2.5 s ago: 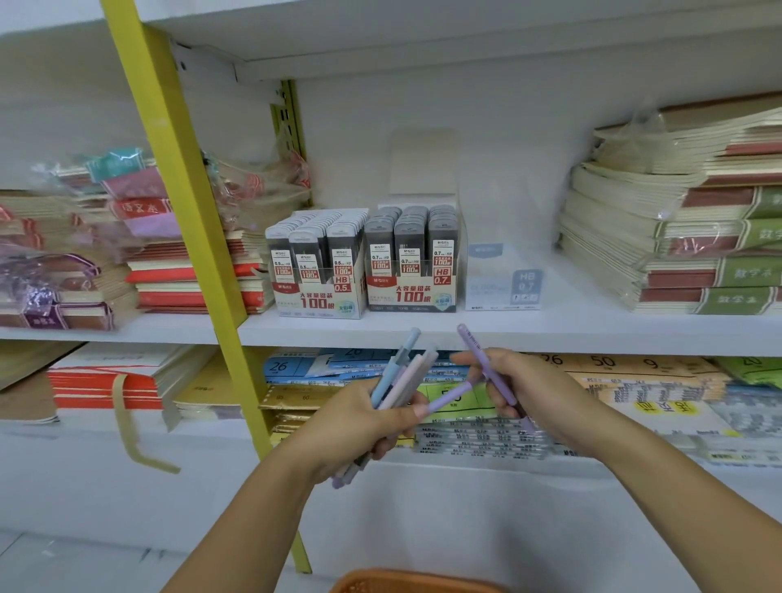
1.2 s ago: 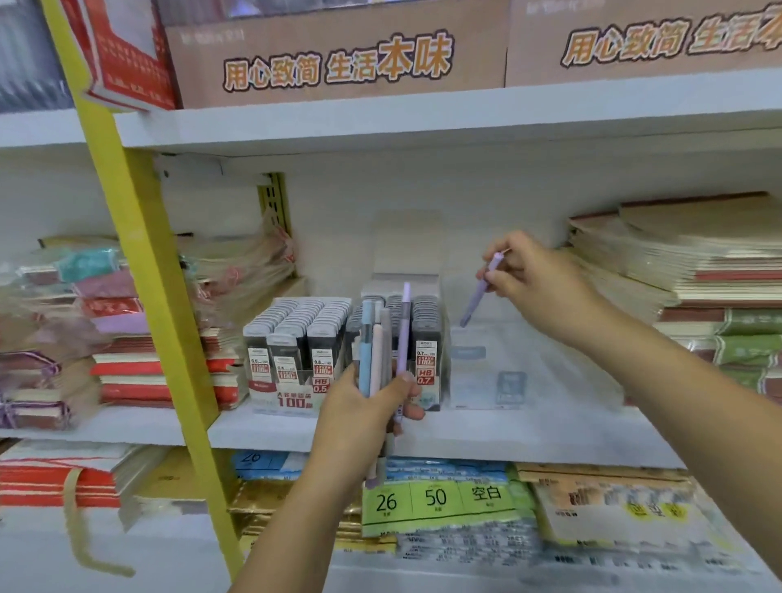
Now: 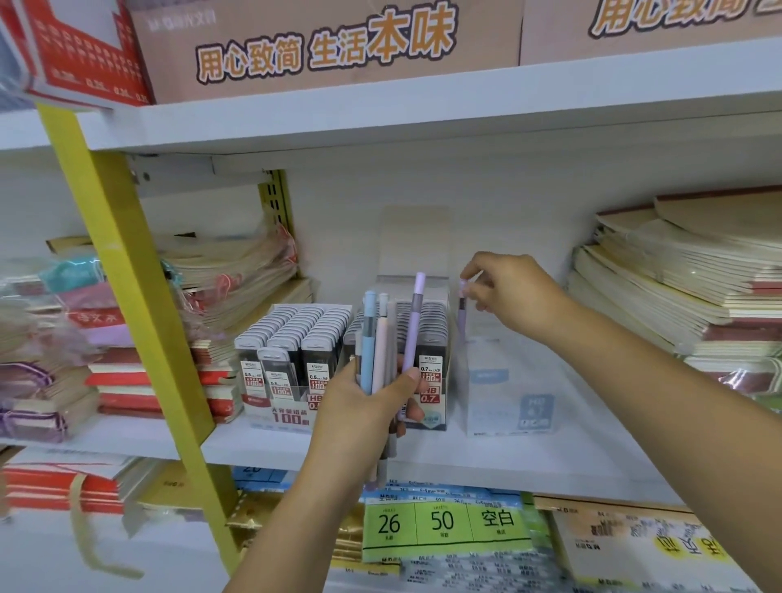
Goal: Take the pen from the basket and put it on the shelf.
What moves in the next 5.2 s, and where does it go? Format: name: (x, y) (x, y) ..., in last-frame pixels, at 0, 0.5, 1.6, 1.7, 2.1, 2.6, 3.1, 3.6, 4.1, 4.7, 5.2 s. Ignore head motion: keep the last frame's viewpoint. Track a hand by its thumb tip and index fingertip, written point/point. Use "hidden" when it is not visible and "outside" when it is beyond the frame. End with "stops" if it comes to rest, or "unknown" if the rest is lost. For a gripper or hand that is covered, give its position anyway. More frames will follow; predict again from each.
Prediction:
bunch of pastel pens: (380, 373) (395, 377) (417, 383) (425, 381) (372, 372) (384, 359) (378, 360) (379, 364) (406, 364) (400, 377) (397, 372)
purple pen: (412, 340) (505, 256) hidden hidden (464, 316) stops
grey pen: hidden hidden (423, 368) (447, 362) (470, 347) (505, 311) (474, 300) (474, 313) stops
light grey pen: hidden hidden (432, 361) (435, 356) (380, 350) (394, 340) (389, 342) (390, 344) (429, 345) (503, 293) (485, 311)
left hand: (412, 367)/(406, 366) (428, 367)/(425, 369) (454, 376)/(453, 367) (467, 375)/(463, 366) (415, 359)/(410, 356) (418, 335)/(414, 330) (410, 345)/(406, 336) (411, 349)/(407, 337) (439, 358)/(444, 339) (435, 358)/(438, 351) (427, 353)/(431, 347)
right hand: (469, 284)/(468, 282) (519, 225)/(537, 198) (438, 315)/(434, 319) (441, 316)/(441, 323) (502, 332)/(494, 321) (492, 289)/(488, 219) (473, 294)/(470, 264) (476, 294)/(475, 275) (460, 285)/(449, 265) (501, 273)/(504, 261) (483, 294)/(486, 273)

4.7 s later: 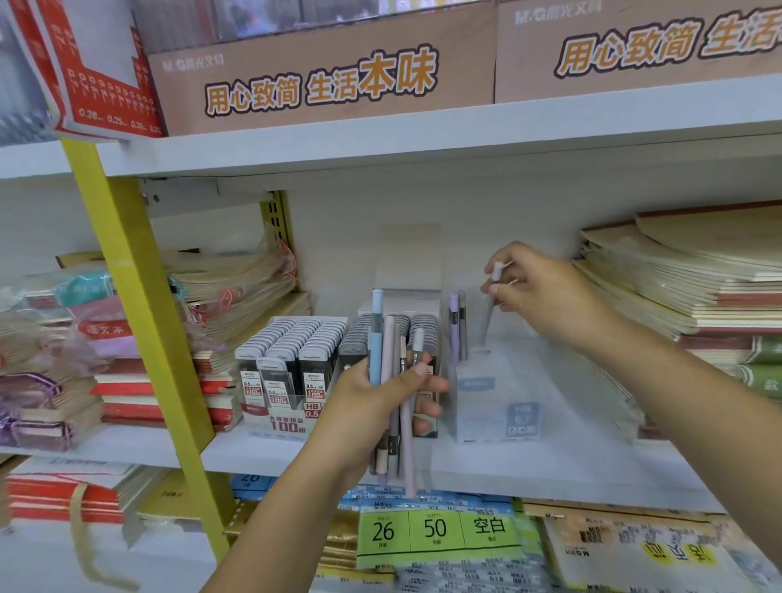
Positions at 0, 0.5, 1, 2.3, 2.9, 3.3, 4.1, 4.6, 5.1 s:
bunch of pastel pens: (391, 385) (389, 381) (392, 378) (386, 380) (388, 385) (407, 386) (376, 376) (374, 353) (355, 358)
light grey pen: (490, 306) (474, 322) (470, 331) (470, 330) (470, 330) hidden hidden hidden hidden
light grey pen: (411, 403) (406, 398) (414, 389) (479, 325) (474, 330) stops
pale pink pen: hidden hidden hidden hidden (389, 385) (406, 386) (460, 327) (426, 321) (477, 297)
pale pink pen: hidden hidden hidden hidden hidden hidden (380, 419) (386, 390) (362, 393)
light blue pen: hidden hidden hidden hidden hidden hidden (362, 351) (360, 324) (338, 328)
left hand: (424, 366)/(428, 361) (417, 363)/(421, 357) (426, 361)/(430, 360) (419, 362)/(417, 376) (421, 365)/(420, 375) (441, 370)/(445, 371) (407, 354)/(412, 343) (410, 318)/(408, 307) (382, 325)/(384, 311)
right hand: (488, 286)/(490, 275) (472, 306)/(474, 287) (463, 300)/(458, 303) (472, 303)/(479, 288) (466, 310)/(474, 295) (437, 322)/(431, 325) (511, 317)/(500, 306) (450, 359)/(434, 318) (468, 325)/(476, 218)

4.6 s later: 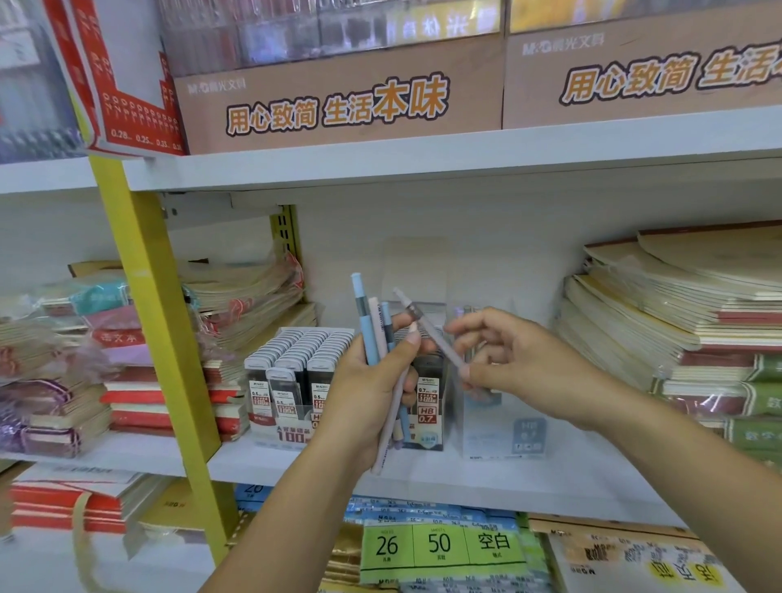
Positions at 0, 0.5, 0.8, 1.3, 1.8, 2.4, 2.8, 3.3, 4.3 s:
bunch of pastel pens: (382, 364) (364, 369) (364, 372) (365, 376) (375, 375) (395, 396) (403, 390) (403, 391) (405, 409)
pale pink pen: (434, 334) (483, 311) (481, 327) (471, 339) (475, 344) hidden hidden hidden hidden
pale pink pen: (395, 401) (371, 404) (372, 407) (374, 410) (388, 410) (466, 345) (499, 319) (494, 336) (489, 343)
light blue pen: (369, 336) (346, 339) (347, 341) (349, 344) (361, 349) (392, 366) (402, 363) (399, 364) (509, 303)
left hand: (418, 331)/(416, 320) (390, 337)/(392, 324) (392, 340)/(394, 327) (391, 344)/(395, 332) (402, 348)/(404, 354) (433, 382)/(437, 379) (425, 363)/(430, 376) (424, 362)/(434, 373) (432, 380)/(442, 382)
right hand: (457, 372)/(441, 331) (474, 338)/(482, 235) (477, 319)/(475, 275) (470, 326)/(469, 305) (467, 316)/(461, 306) (496, 311)/(487, 302) (502, 293)/(502, 286) (488, 316)/(497, 301) (541, 258)/(542, 252)

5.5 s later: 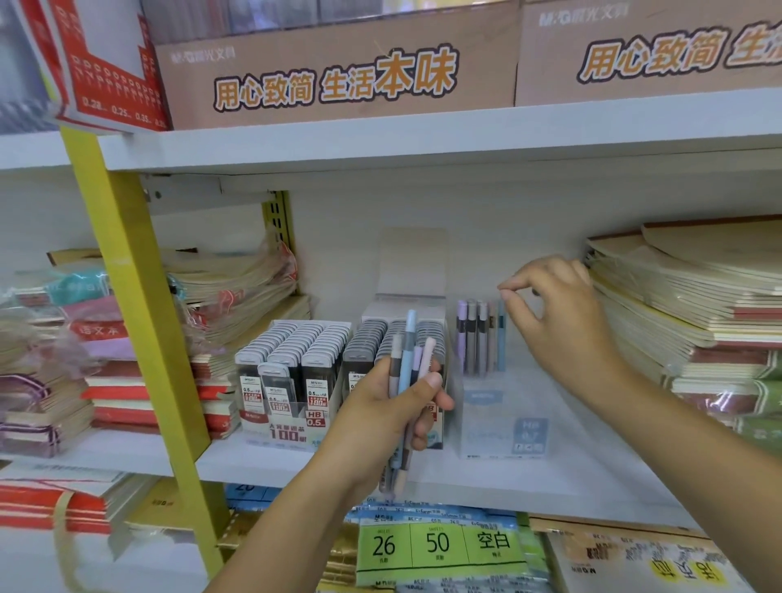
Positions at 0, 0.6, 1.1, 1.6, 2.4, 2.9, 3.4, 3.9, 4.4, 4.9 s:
bunch of pastel pens: (407, 394) (415, 406) (400, 357) (399, 388) (398, 385) (419, 404) (403, 401) (402, 399) (427, 390) hidden
pale pink pen: (415, 403) (478, 351) (466, 360) (507, 323) (496, 342) (494, 340) (493, 338) (493, 338) hidden hidden
light blue pen: (406, 373) (421, 379) (406, 339) (423, 351) (416, 356) (450, 374) (509, 329) (503, 337) (503, 342) (503, 348)
purple pen: hidden hidden hidden hidden hidden (421, 414) (406, 401) (407, 399) (432, 384) (481, 330)
grey pen: hidden hidden hidden hidden hidden (413, 385) (399, 389) (396, 393) (421, 390) (393, 404)
left hand: (435, 375)/(437, 370) (446, 385)/(453, 382) (439, 350)/(437, 349) (421, 343)/(425, 374) (413, 352)/(428, 369) (445, 356)/(464, 366) (420, 368)/(428, 382) (417, 364)/(433, 368) (449, 362)/(470, 377) (412, 373)/(432, 382)
right hand: (504, 296)/(501, 295) (492, 319)/(480, 312) (461, 371)/(445, 352) (507, 305)/(504, 278) (483, 326)/(499, 314) (456, 327)/(449, 310) (511, 313)/(505, 297) (497, 319)/(508, 304) (441, 342)/(432, 352) (483, 299)/(482, 296)

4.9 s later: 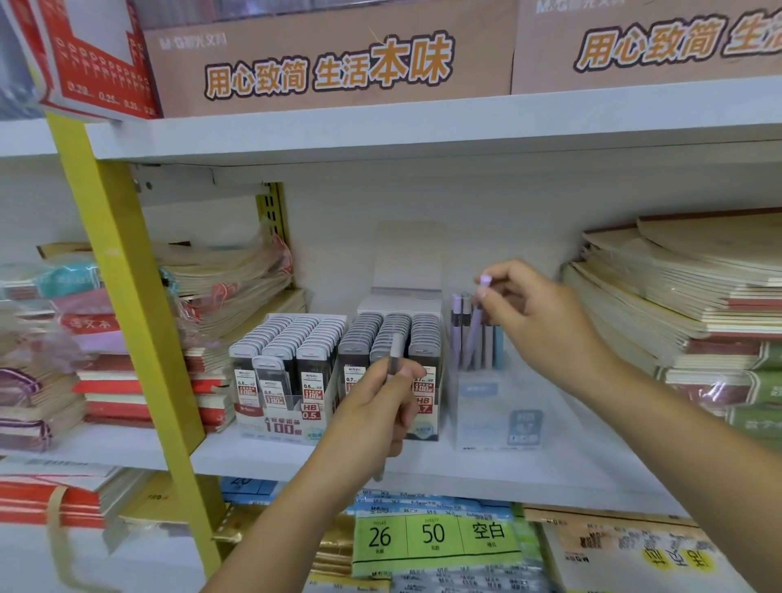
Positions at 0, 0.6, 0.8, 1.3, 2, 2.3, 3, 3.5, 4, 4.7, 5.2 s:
purple pen: (477, 323) (459, 331) stops
grey pen: (389, 397) (380, 394) (381, 396) (450, 352) (487, 338) (481, 327) (468, 337) stops
left hand: (407, 366)/(428, 374) (394, 366)/(418, 374) (395, 367)/(418, 374) (458, 368)/(475, 382) (466, 405)/(454, 366) (465, 407)/(454, 366) (463, 402)/(458, 345) outside outside outside outside
right hand: (479, 292)/(478, 289) (453, 309)/(460, 298) (455, 317)/(461, 312) (458, 316)/(446, 322) (486, 314)/(483, 315) (481, 301)/(479, 303) (485, 300)/(476, 275) outside outside outside outside

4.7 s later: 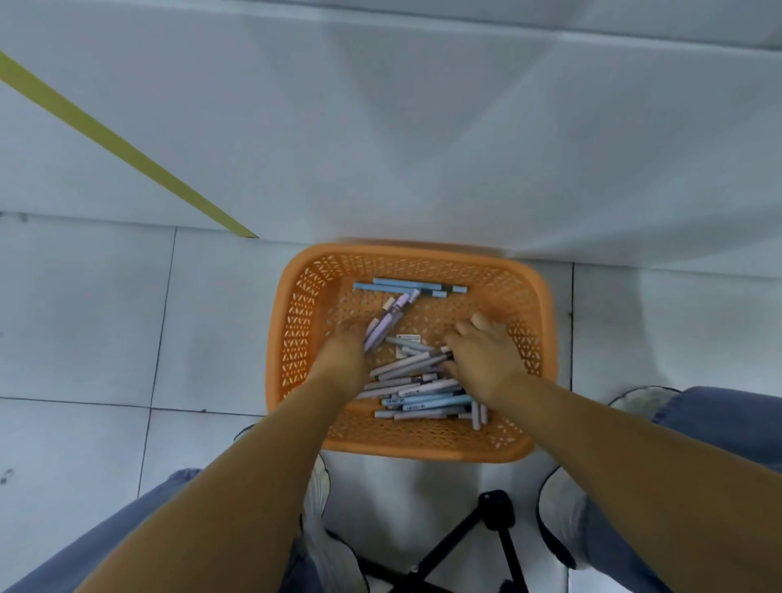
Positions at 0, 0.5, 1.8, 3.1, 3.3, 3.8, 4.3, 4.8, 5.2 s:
bunch of purple and grey pens: (384, 325) (341, 304) hidden hidden hidden hidden hidden hidden hidden
left hand: (369, 349)/(365, 332) (347, 324)/(348, 307) unknown
right hand: (441, 356)/(443, 335) (442, 322)/(442, 326) unknown

